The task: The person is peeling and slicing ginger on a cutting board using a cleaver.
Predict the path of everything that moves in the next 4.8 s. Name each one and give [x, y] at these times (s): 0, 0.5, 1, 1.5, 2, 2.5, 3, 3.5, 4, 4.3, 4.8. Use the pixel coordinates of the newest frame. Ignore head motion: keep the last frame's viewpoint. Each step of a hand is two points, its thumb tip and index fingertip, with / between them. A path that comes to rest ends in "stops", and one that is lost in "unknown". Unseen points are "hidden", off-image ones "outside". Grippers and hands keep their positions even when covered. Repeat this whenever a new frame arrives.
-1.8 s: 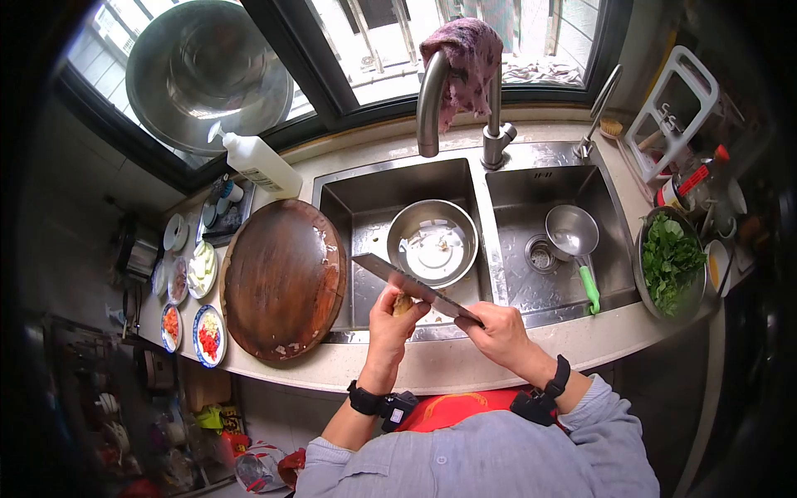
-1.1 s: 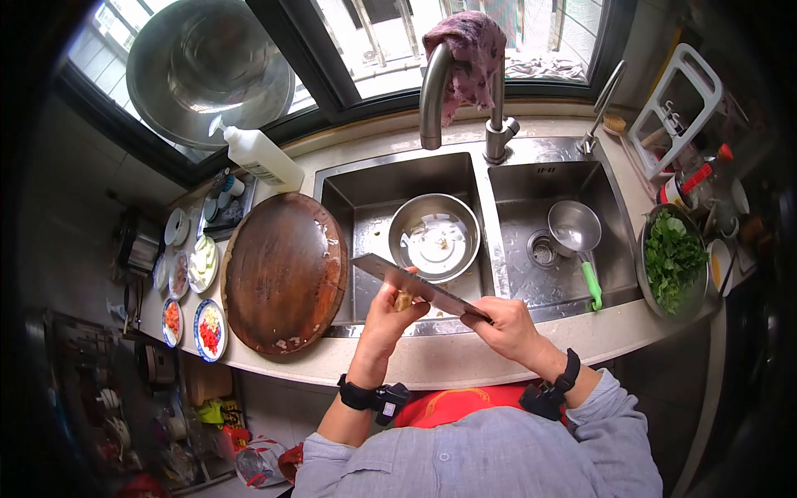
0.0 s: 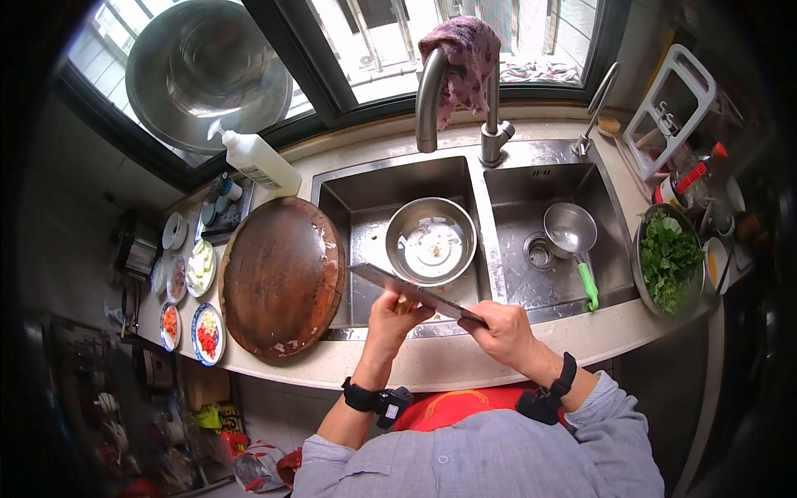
steel cleaver with wooden handle: [411, 291] [406, 316] [400, 330] [420, 275] [405, 290] [405, 298] [405, 301] [396, 289] [396, 282] [398, 278] [403, 278]
piece of ginger: [405, 303] [403, 293] [406, 295] [391, 291] [394, 294] [391, 304] stops
left hand: [432, 302]/[421, 284] [407, 292]/[410, 284] [393, 295]/[404, 299] [405, 298]/[401, 289] [408, 295]/[403, 270] [422, 303]/[403, 280] [405, 314]/[394, 272] [410, 304]/[393, 280] [412, 299]/[393, 278] [420, 299]/[403, 281] [420, 289]/[397, 276]
right hand: [467, 319]/[465, 310] [469, 318]/[465, 307] [466, 322]/[459, 310] [477, 302]/[471, 290] [464, 318]/[458, 305] [462, 321]/[458, 311] [462, 323]/[458, 312] [454, 321]/[450, 311] [450, 314]/[451, 309] [452, 313]/[449, 305] [455, 304]/[450, 294]

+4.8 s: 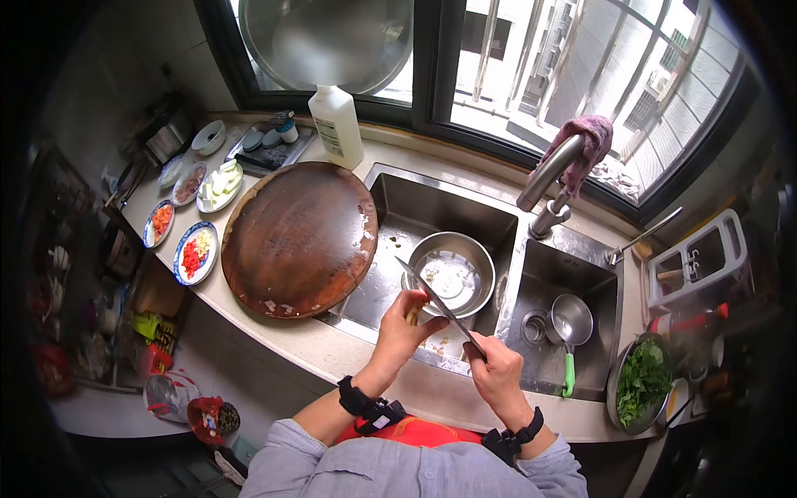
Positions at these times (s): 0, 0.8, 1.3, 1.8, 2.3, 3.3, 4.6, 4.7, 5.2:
steel cleaver with wooden handle: [436, 300] [465, 301] [474, 337] [466, 298] [452, 297] [428, 314] [441, 311] [442, 307] [463, 294]
piece of ginger: [413, 315] [389, 297] [422, 280] [430, 288] [430, 293] [419, 301] [428, 308] [422, 314] [416, 304]
left hand: [446, 317]/[429, 295] [396, 296]/[399, 288] [444, 273]/[447, 270] [434, 286]/[436, 283] [415, 281]/[421, 276] [426, 303]/[429, 281] [450, 318]/[442, 293] [450, 316]/[440, 294] [428, 308]/[423, 295]
right hand: [471, 344]/[471, 333] [506, 336]/[506, 320] [520, 339]/[518, 331] [513, 341]/[514, 332] [495, 346]/[493, 333] [477, 345]/[476, 334] [483, 346]/[484, 336] [483, 342]/[484, 332] [490, 339]/[490, 327]

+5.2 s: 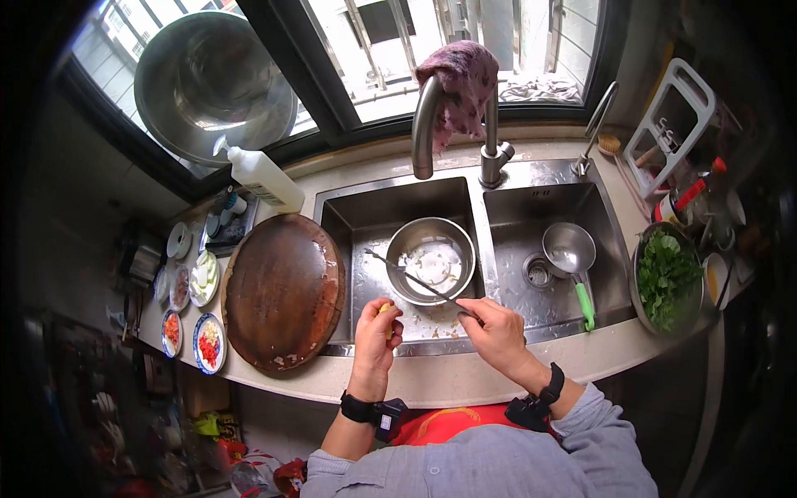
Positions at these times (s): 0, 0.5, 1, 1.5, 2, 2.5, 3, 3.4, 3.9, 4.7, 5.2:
steel cleaver with wooden handle: [418, 281] [392, 288] [345, 297] [317, 279] [411, 258] [444, 261] [442, 262] [385, 229] [294, 259] stops
piece of ginger: [386, 309] [374, 327] [369, 320] [364, 313] [359, 306] [396, 284] [424, 267] [370, 287] [280, 319] [279, 345] [260, 336]
left hand: [398, 307]/[390, 297] [373, 302]/[383, 310] [383, 310]/[392, 312] [337, 334]/[346, 336] [367, 301]/[366, 293] [423, 270]/[423, 264] [424, 266]/[418, 257] [386, 252]/[396, 258] [276, 315]/[281, 312] [263, 334]/[275, 331] [252, 337]/[257, 329]
right hand: [465, 312]/[461, 301] [453, 317]/[448, 304] [394, 313]/[383, 300] [333, 297]/[334, 291] [425, 288]/[424, 277] [444, 288]/[446, 274] [443, 285]/[444, 271] [394, 289]/[395, 262] [312, 295]/[296, 279] [279, 340]/[269, 329] [263, 336]/[258, 325]

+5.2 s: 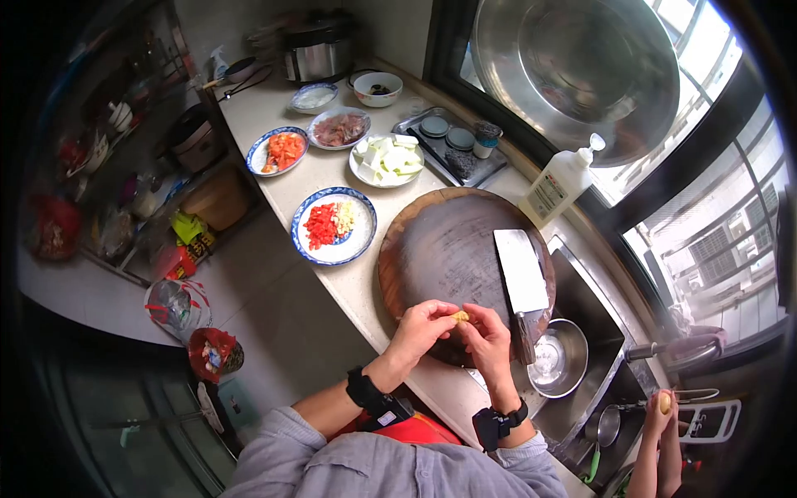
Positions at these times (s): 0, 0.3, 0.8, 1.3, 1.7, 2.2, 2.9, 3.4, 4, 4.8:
piece of ginger: [460, 317] [442, 307] [433, 296] [434, 298] [433, 300] [434, 303] [438, 303] [438, 301] [436, 302] [428, 300]
left hand: [455, 313]/[460, 307] [440, 303]/[442, 298] [427, 288]/[430, 288] [427, 290]/[430, 291] [426, 290]/[431, 292] [429, 294]/[433, 295] [433, 298]/[434, 295] [432, 293]/[434, 294] [430, 289]/[434, 292] [427, 301]/[432, 291]
right hand: [463, 321]/[466, 306] [460, 315]/[462, 306] [442, 325]/[447, 322] [506, 380]/[510, 375] [489, 370]/[493, 371] [445, 304]/[448, 296] [447, 298]/[447, 296] [447, 297]/[444, 296] [560, 375]/[561, 372] [442, 301]/[437, 292]

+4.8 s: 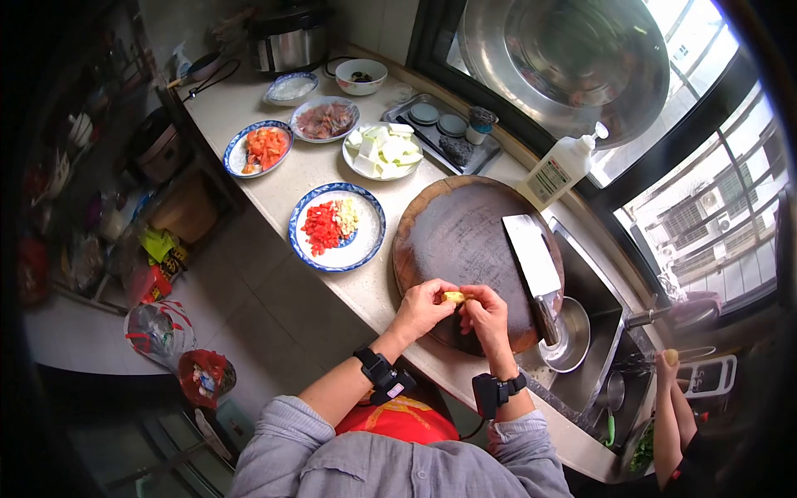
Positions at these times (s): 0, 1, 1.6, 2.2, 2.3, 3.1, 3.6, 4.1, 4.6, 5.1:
piece of ginger: [453, 296] [458, 293] [460, 296] [459, 296] [459, 297] [461, 295] [462, 296] [469, 308] stops
right hand: [469, 296]/[462, 287] [581, 323]/[578, 318] [523, 319]/[521, 313] [467, 298]/[466, 287] [466, 298]/[465, 287] [529, 308]/[522, 298] [573, 337]/[572, 332] [481, 305]/[477, 301] [490, 304]/[483, 297] [481, 302]/[477, 294]

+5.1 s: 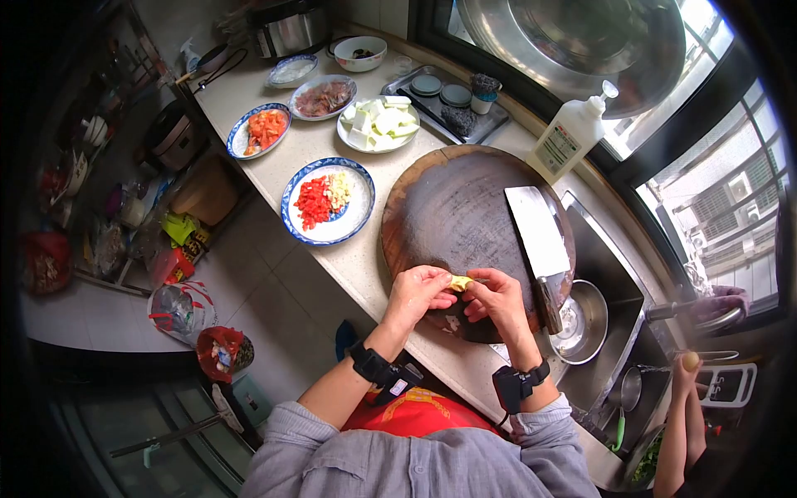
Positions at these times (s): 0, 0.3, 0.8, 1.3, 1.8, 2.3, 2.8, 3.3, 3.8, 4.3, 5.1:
piece of ginger: [460, 284] [460, 282] [461, 278] [461, 279] [460, 279] [455, 282] [459, 280] [510, 328] [584, 343] [573, 334] [558, 345]
small stainless steel bowl: [577, 322] [577, 322] [577, 322] [577, 322] [577, 322] [577, 322] [580, 321] [583, 324] [591, 325] [574, 321] [572, 299]
right hand: [470, 280]/[468, 271] [469, 280]/[468, 267] [468, 279]/[468, 262] [467, 282]/[468, 262] [477, 278]/[472, 274] [468, 279]/[469, 275] [599, 313]/[588, 315] [622, 331]/[624, 316] [632, 332]/[629, 328] [609, 313]/[606, 309] [606, 300]/[608, 288]

